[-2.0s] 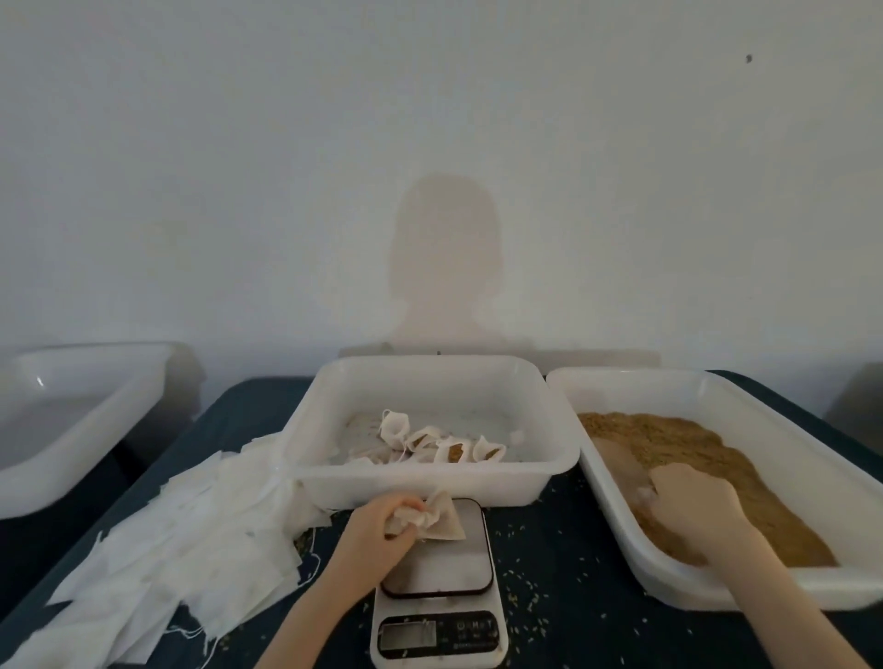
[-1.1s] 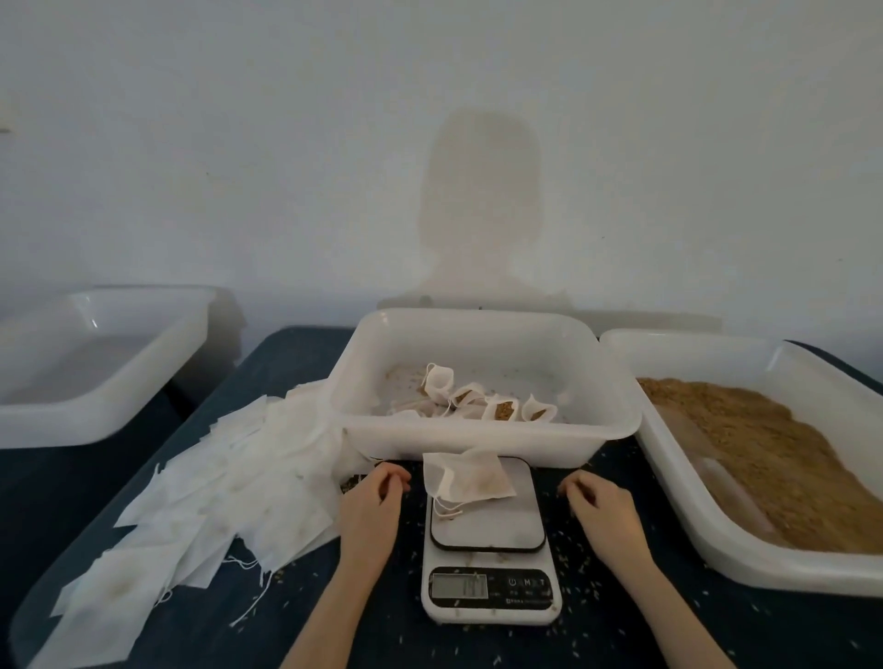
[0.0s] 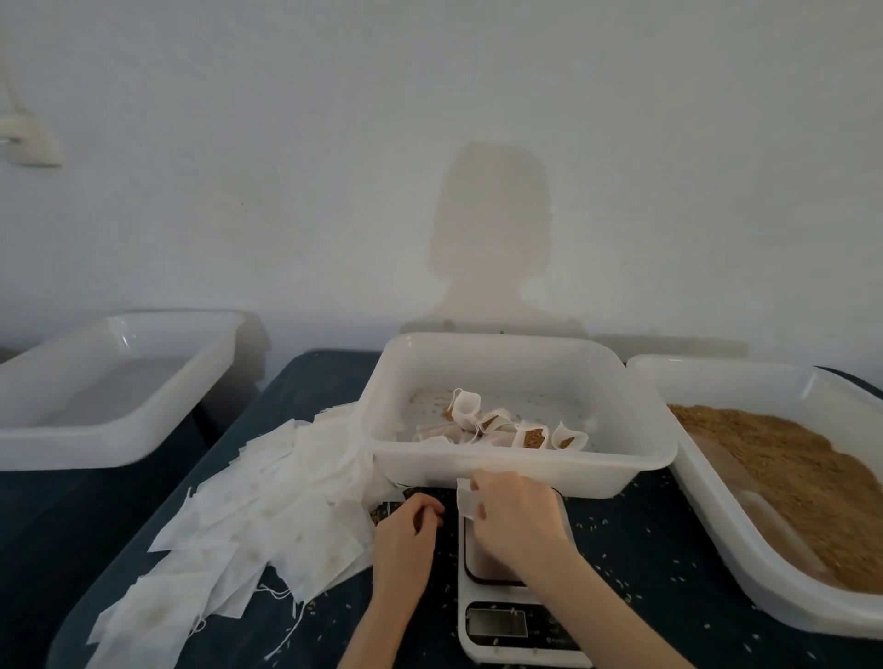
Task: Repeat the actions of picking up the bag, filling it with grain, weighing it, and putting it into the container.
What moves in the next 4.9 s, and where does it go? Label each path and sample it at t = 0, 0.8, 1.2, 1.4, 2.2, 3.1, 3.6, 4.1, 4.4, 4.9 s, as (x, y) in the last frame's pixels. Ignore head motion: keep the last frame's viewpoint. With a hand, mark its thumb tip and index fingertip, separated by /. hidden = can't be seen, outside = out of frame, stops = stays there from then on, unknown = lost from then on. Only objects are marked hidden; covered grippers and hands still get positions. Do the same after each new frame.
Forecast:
white drawstring bag: (470, 499) (563, 406) (572, 437) (575, 436) (587, 432) stops
white drawstring bag: hidden hidden hidden hidden (323, 492) (426, 478) (476, 519) (493, 499) (506, 490) (574, 482)
left hand: (430, 508)/(447, 511) (433, 509)/(451, 515) (411, 505)/(416, 491) (397, 508)/(387, 487) (336, 474)/(345, 459) (393, 467)/(396, 457) (484, 483)/(483, 492) (486, 445)/(483, 455) (520, 450)/(511, 459) (610, 513)/(594, 463)
right hand: (473, 494)/(470, 482) (584, 380)/(569, 384) (566, 409)/(573, 433) (550, 421)/(550, 437) (465, 491)/(464, 509) (445, 492)/(443, 509) (464, 465)/(468, 499) (506, 467)/(480, 470) (506, 480)/(501, 504) (587, 484)/(592, 502)

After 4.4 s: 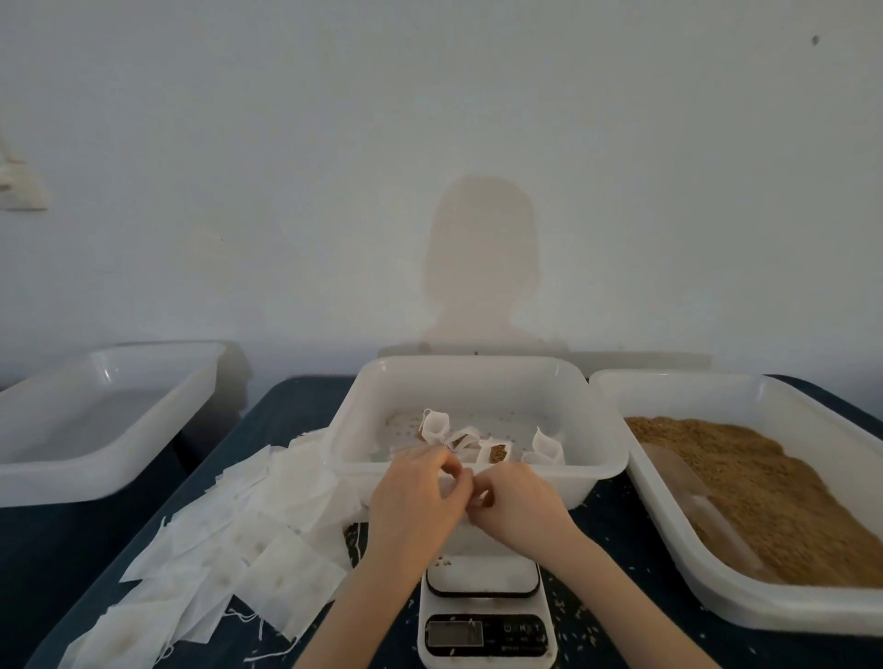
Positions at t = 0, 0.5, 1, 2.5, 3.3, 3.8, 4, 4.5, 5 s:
clear plastic scoop: (693, 497) (693, 497) (694, 495) (717, 480) (660, 487) (634, 446) (637, 447) (749, 473) (733, 506)
white drawstring bag: (459, 503) (514, 493) (567, 490) (568, 484) (568, 492) (554, 492) (557, 488) (570, 494) (575, 495)
left hand: (471, 465)/(463, 474) (550, 520)/(540, 475) (593, 507)/(580, 473) (603, 502)/(579, 469) (612, 509)/(586, 460) (600, 510)/(569, 461) (600, 506)/(572, 473) (617, 514)/(592, 487) (627, 517)/(600, 489)
right hand: (461, 495)/(456, 518) (530, 494)/(532, 511) (697, 535)/(729, 547) (809, 511)/(772, 495) (739, 496)/(706, 470) (687, 393)/(638, 378) (705, 402)/(658, 389) (843, 483)/(817, 458) (812, 503)/(784, 488)

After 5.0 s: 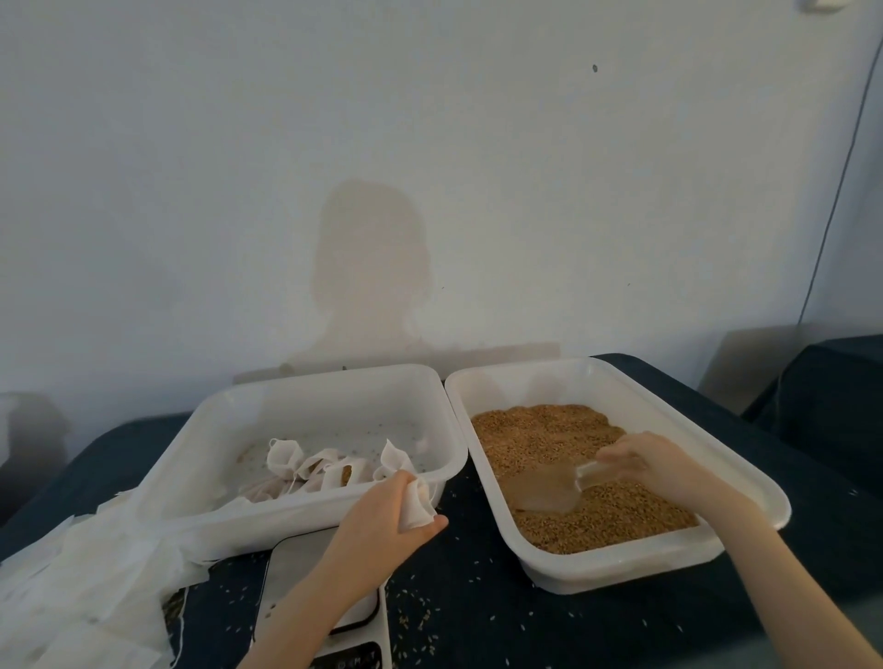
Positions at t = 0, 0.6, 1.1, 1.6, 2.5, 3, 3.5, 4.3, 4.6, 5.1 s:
clear plastic scoop: (559, 483) (539, 460) (494, 475) (446, 447) (528, 466) (528, 485) stops
white drawstring bag: (415, 505) (412, 501) (410, 502) (406, 521) (361, 537) (325, 554) (321, 558) (321, 558) (321, 558) (290, 574)
left hand: (450, 520)/(427, 497) (444, 515)/(419, 490) (443, 520)/(421, 487) (442, 511)/(408, 511) (355, 503)/(368, 505) (295, 553)/(303, 532) (235, 573)/(252, 571) (246, 578)/(262, 578) stops
right hand: (612, 469)/(594, 459) (602, 458)/(576, 435) (559, 454)/(531, 437) (503, 381)/(441, 377) (568, 482)/(580, 493) (430, 486)/(420, 483) (399, 544)/(386, 558) (400, 551)/(386, 561) (402, 543)/(386, 550) (276, 567)/(273, 546)

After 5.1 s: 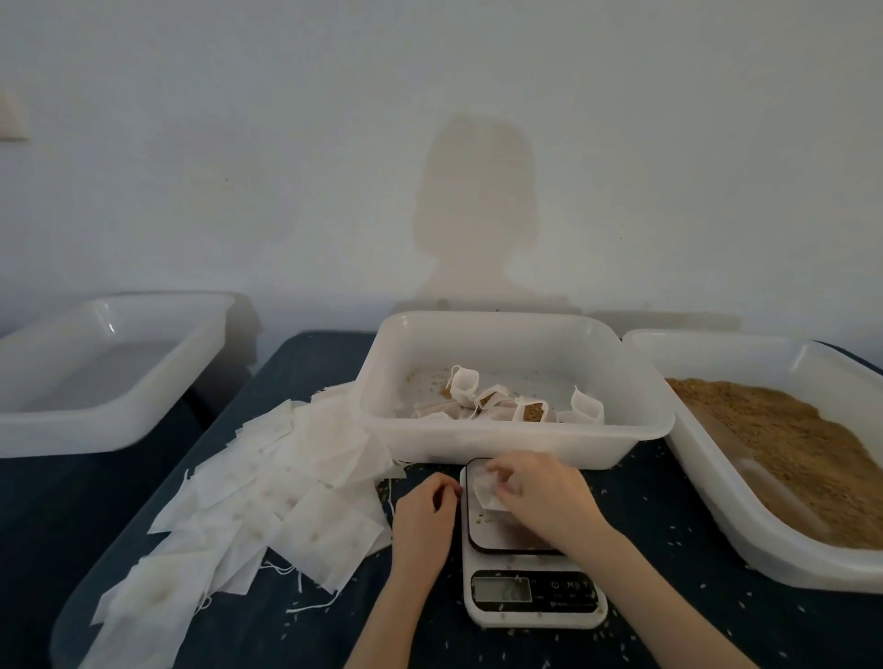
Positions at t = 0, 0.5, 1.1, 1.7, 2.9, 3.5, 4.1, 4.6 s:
white drawstring bag: (488, 490) (493, 391) (463, 401) stops
white drawstring bag: (327, 537) (327, 537) (327, 537) (334, 526) (448, 514) (452, 484) (461, 474) (482, 494)
left hand: (449, 487)/(467, 491) (451, 486)/(468, 491) (438, 479)/(447, 470) (340, 527)/(351, 533) (444, 477)/(441, 490) (440, 474)/(443, 475) (457, 466)/(455, 463) (509, 473)/(490, 439)
right hand: (485, 481)/(477, 462) (489, 341)/(481, 348) (464, 389)/(454, 393) (440, 494)/(428, 505) (465, 495)/(463, 522) (479, 490)/(465, 496) (474, 481)/(441, 481) (499, 475)/(488, 490)

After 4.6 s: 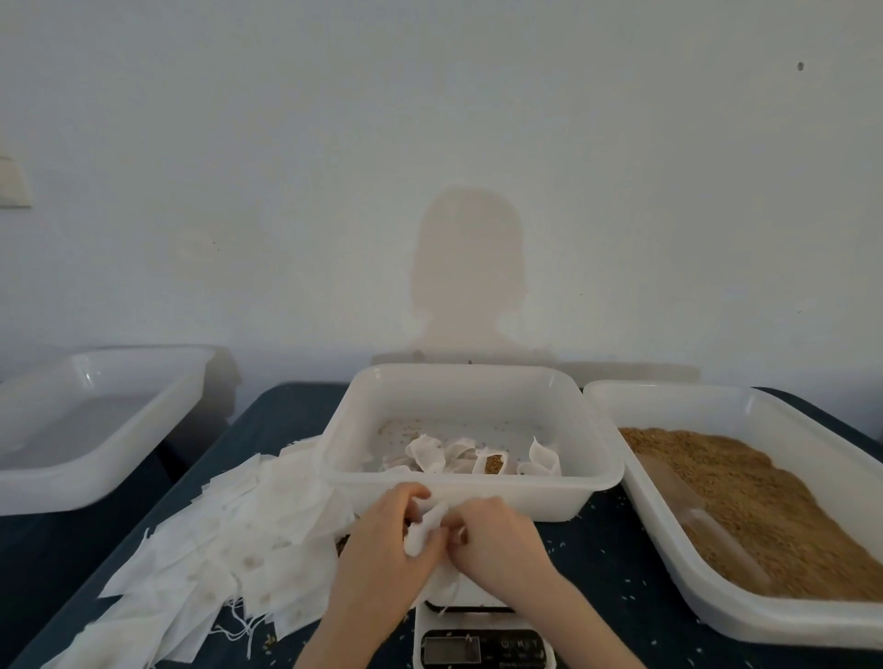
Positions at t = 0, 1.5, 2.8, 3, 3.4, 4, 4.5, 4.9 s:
clear plastic scoop: (693, 512) (735, 491) (718, 481) (687, 514) (661, 514) (599, 473) (571, 453) (641, 437)
white drawstring bag: (432, 549) (562, 514) (564, 518) (567, 515) (568, 525) (538, 520) (509, 507) (502, 505)
left hand: (454, 527)/(438, 493) (572, 541)/(564, 525) (587, 549)/(570, 528) (595, 550)/(575, 514) (597, 549)/(578, 500) (582, 538)/(551, 504) (550, 508)/(511, 474) (505, 464)/(512, 469)
right hand: (449, 529)/(439, 545) (810, 503)/(782, 488) (803, 510)/(767, 473) (776, 509)/(733, 480) (745, 507)/(701, 477) (666, 416)/(608, 421) (642, 393)/(592, 403) (696, 468)/(680, 460)

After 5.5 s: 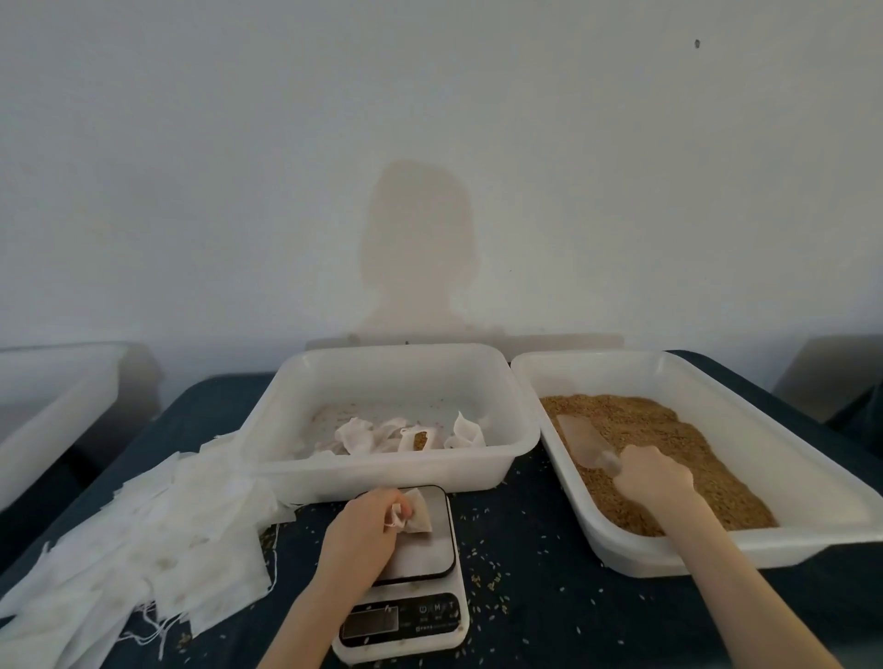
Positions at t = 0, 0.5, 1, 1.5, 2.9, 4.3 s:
clear plastic scoop: (593, 446) (593, 455) (593, 465) stops
white drawstring bag: (411, 513) (389, 520) (391, 521) (391, 521) (374, 518) (354, 436)
left hand: (393, 510)/(410, 508) (344, 516)/(354, 497) (314, 538)/(331, 533) (321, 542)/(339, 540) (326, 545)/(342, 544) (172, 549)/(180, 552)
right hand: (625, 470)/(624, 475) (551, 424)/(548, 440) (472, 522)/(473, 535) (481, 520)/(473, 530) (360, 493)/(361, 500) (266, 552)/(256, 546)

